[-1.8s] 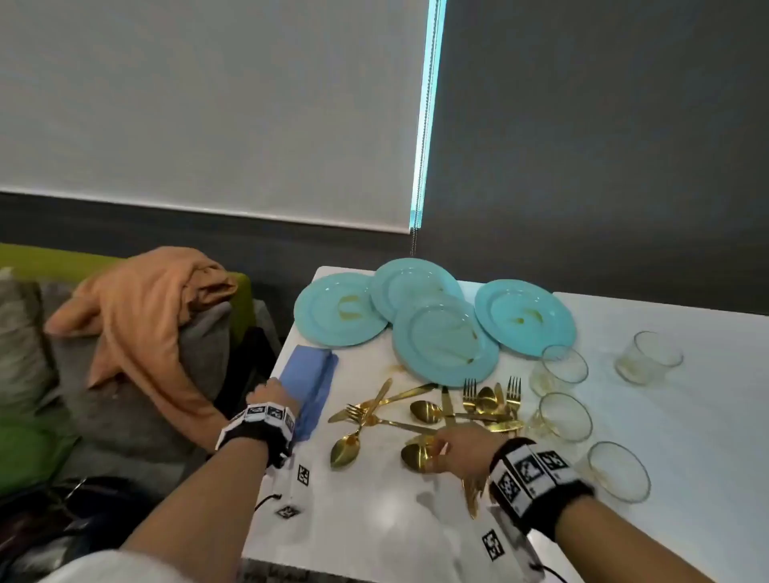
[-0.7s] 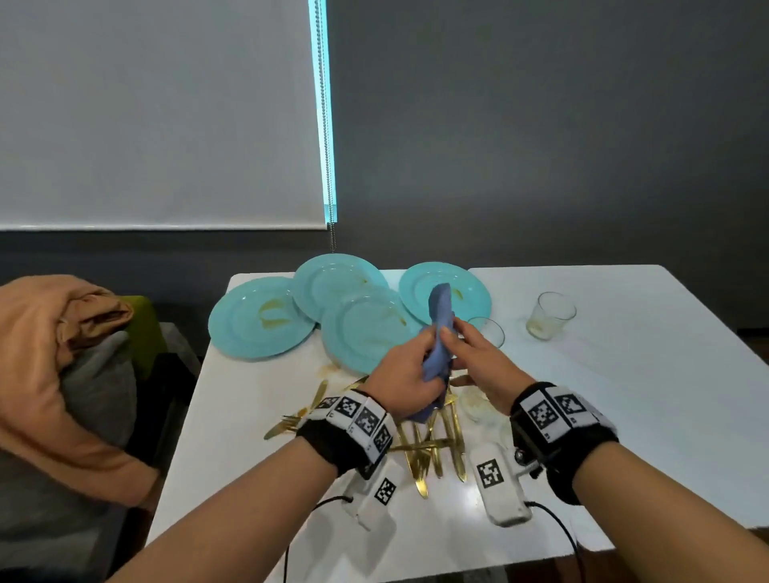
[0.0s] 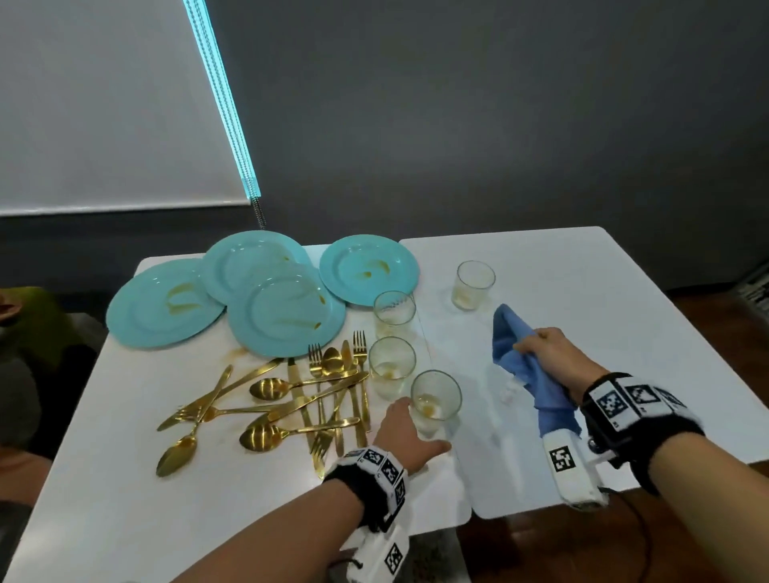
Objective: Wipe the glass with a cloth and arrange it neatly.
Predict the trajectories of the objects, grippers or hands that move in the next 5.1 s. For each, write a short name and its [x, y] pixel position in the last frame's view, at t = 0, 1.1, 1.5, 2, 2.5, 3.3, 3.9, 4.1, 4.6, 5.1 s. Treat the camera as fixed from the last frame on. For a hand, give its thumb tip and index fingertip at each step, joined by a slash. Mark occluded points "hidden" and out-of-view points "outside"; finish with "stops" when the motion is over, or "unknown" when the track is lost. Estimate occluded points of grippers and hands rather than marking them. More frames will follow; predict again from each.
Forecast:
blue cloth: [529, 367] [580, 364] [600, 363] [563, 371] [566, 329] [309, 343] [276, 320] stops
clear drinking glass: [434, 403] [529, 377] [533, 377] [523, 341] [490, 330] [301, 310] [145, 366] [135, 368] [125, 366] [122, 367]
left hand: [448, 443]/[410, 400] [530, 408]/[517, 353] [524, 404]/[536, 344] [533, 366]/[533, 307] [488, 358]/[498, 292] [306, 334]/[299, 282] [178, 384]/[133, 351] [169, 381]/[123, 356] [162, 375]/[112, 360] [147, 359]/[57, 349]
right hand: [518, 349]/[524, 357] [517, 383]/[506, 387] [541, 369]/[553, 393] [519, 344]/[513, 345] [485, 348]/[466, 332] [290, 299]/[275, 306] [263, 298]/[255, 304] stops

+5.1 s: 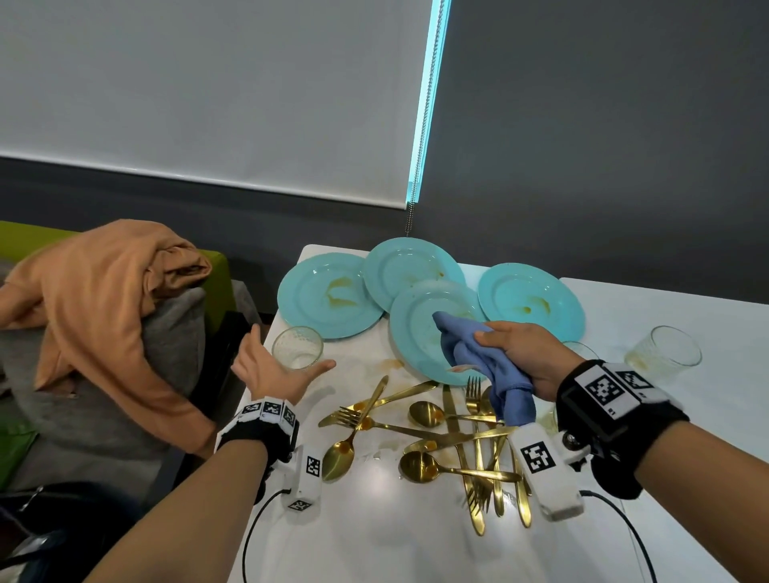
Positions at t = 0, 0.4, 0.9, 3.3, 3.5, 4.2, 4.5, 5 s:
blue cloth: [487, 363] [567, 360] [713, 388] hidden outside outside [645, 521] [629, 489]
clear drinking glass: [582, 428] [582, 428] [582, 428] [636, 538] [635, 532] [624, 518] [541, 448] [541, 462]
left hand: [328, 356]/[254, 326] [455, 327]/[417, 290] [581, 453]/[538, 368] outside/[647, 506] [610, 576]/[645, 499] [602, 561]/[628, 476] [559, 491]/[543, 403] [538, 511]/[550, 421]
right hand: [474, 335]/[465, 333] [551, 327]/[540, 324] [694, 360]/[683, 360] [602, 557]/[581, 544] [611, 511]/[583, 503] [603, 513]/[582, 497] [610, 472]/[600, 485] [529, 474]/[515, 460]

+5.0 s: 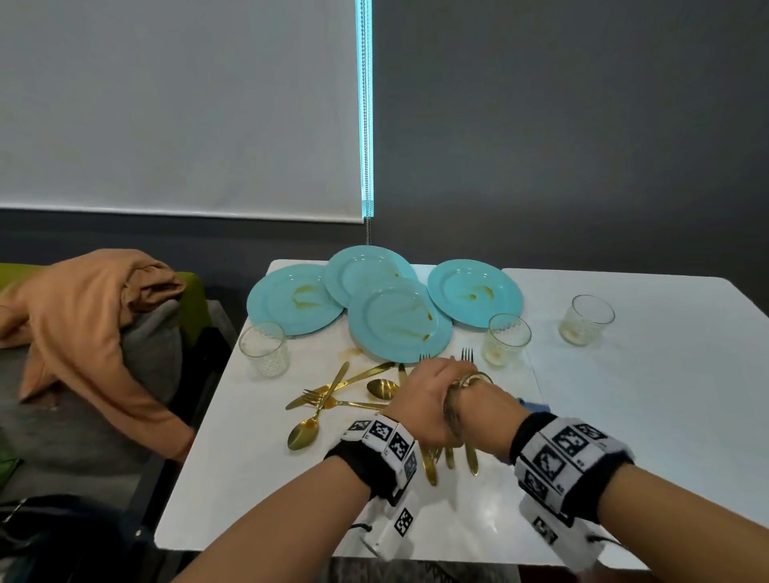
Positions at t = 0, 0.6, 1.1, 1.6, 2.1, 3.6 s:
blue cloth: [532, 408] [462, 389] [450, 392] [458, 403] [462, 408] [605, 325]
clear drinking glass: [466, 400] [313, 375] [255, 395] stops
left hand: [466, 440]/[471, 366] [339, 401]/[301, 357] [282, 411]/[239, 383] [285, 403]/[231, 380] [281, 405]/[198, 393] [528, 354]/[483, 320]
right hand: [454, 408]/[446, 402] [444, 365]/[444, 374] [438, 367]/[437, 376] [445, 380]/[451, 392] [447, 383]/[456, 390] [580, 312]/[584, 313]

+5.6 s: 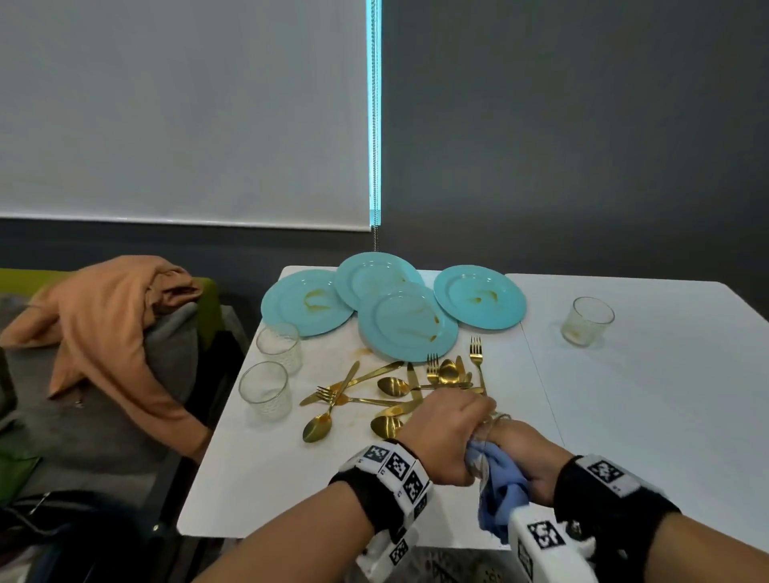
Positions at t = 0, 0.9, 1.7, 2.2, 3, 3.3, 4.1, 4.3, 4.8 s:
blue cloth: [499, 484] [575, 399] [480, 412] [452, 415] [462, 415] [464, 410] [634, 325] [660, 314] [671, 313]
clear drinking glass: [490, 430] [467, 415] [394, 421] [256, 447] [253, 436] stops
left hand: [474, 479]/[482, 423] [475, 456]/[458, 381] [409, 455]/[384, 394] [294, 461]/[243, 436] [292, 451]/[208, 441] [299, 416]/[215, 401] [561, 328]/[529, 298] [595, 337]/[544, 302] [606, 339]/[556, 306]
right hand: [467, 434]/[453, 433] [548, 366]/[543, 372] [469, 388]/[459, 391] [442, 394]/[443, 400] [453, 392]/[452, 401] [454, 387]/[453, 393] [622, 311]/[623, 317] [647, 300]/[646, 304] [651, 299]/[649, 300]

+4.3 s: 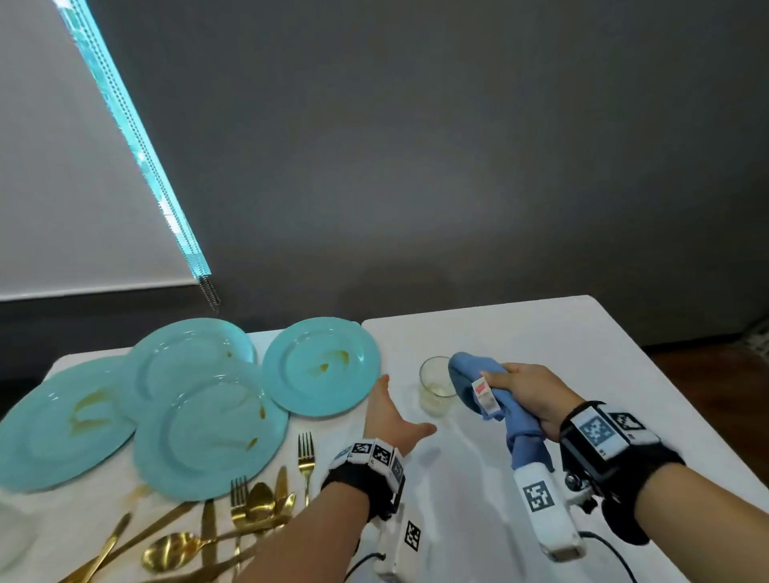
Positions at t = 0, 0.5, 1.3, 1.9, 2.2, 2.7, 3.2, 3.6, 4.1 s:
blue cloth: [495, 400] [514, 385] [502, 514] outside outside outside outside outside outside
clear drinking glass: [439, 385] [439, 382] [458, 438] outside outside outside outside outside outside
left hand: [437, 425]/[384, 375] [461, 408]/[411, 364] [457, 487]/[455, 425] outside outside outside outside/[248, 567] outside outside
right hand: [481, 381]/[480, 386] [493, 368]/[493, 367] [444, 452]/[441, 468] outside outside outside outside outside outside

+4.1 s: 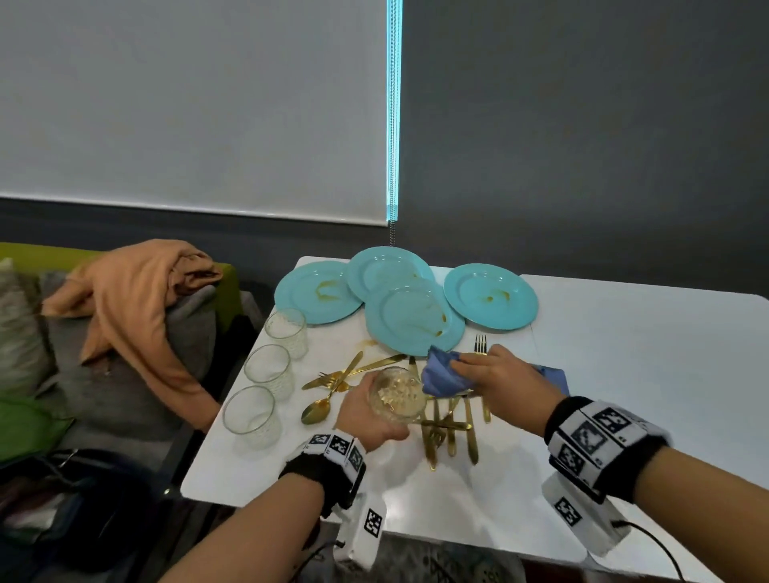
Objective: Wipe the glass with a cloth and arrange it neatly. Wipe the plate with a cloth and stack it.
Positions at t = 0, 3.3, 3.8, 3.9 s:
blue cloth: [463, 375] [564, 303] [559, 293] [565, 291]
left hand: [408, 434]/[389, 379] [459, 304]/[453, 311] [468, 285]/[464, 291] [470, 280]/[466, 282]
right hand: [487, 395]/[457, 387] [577, 307]/[565, 308] [567, 298]/[556, 287] [575, 296]/[571, 283]

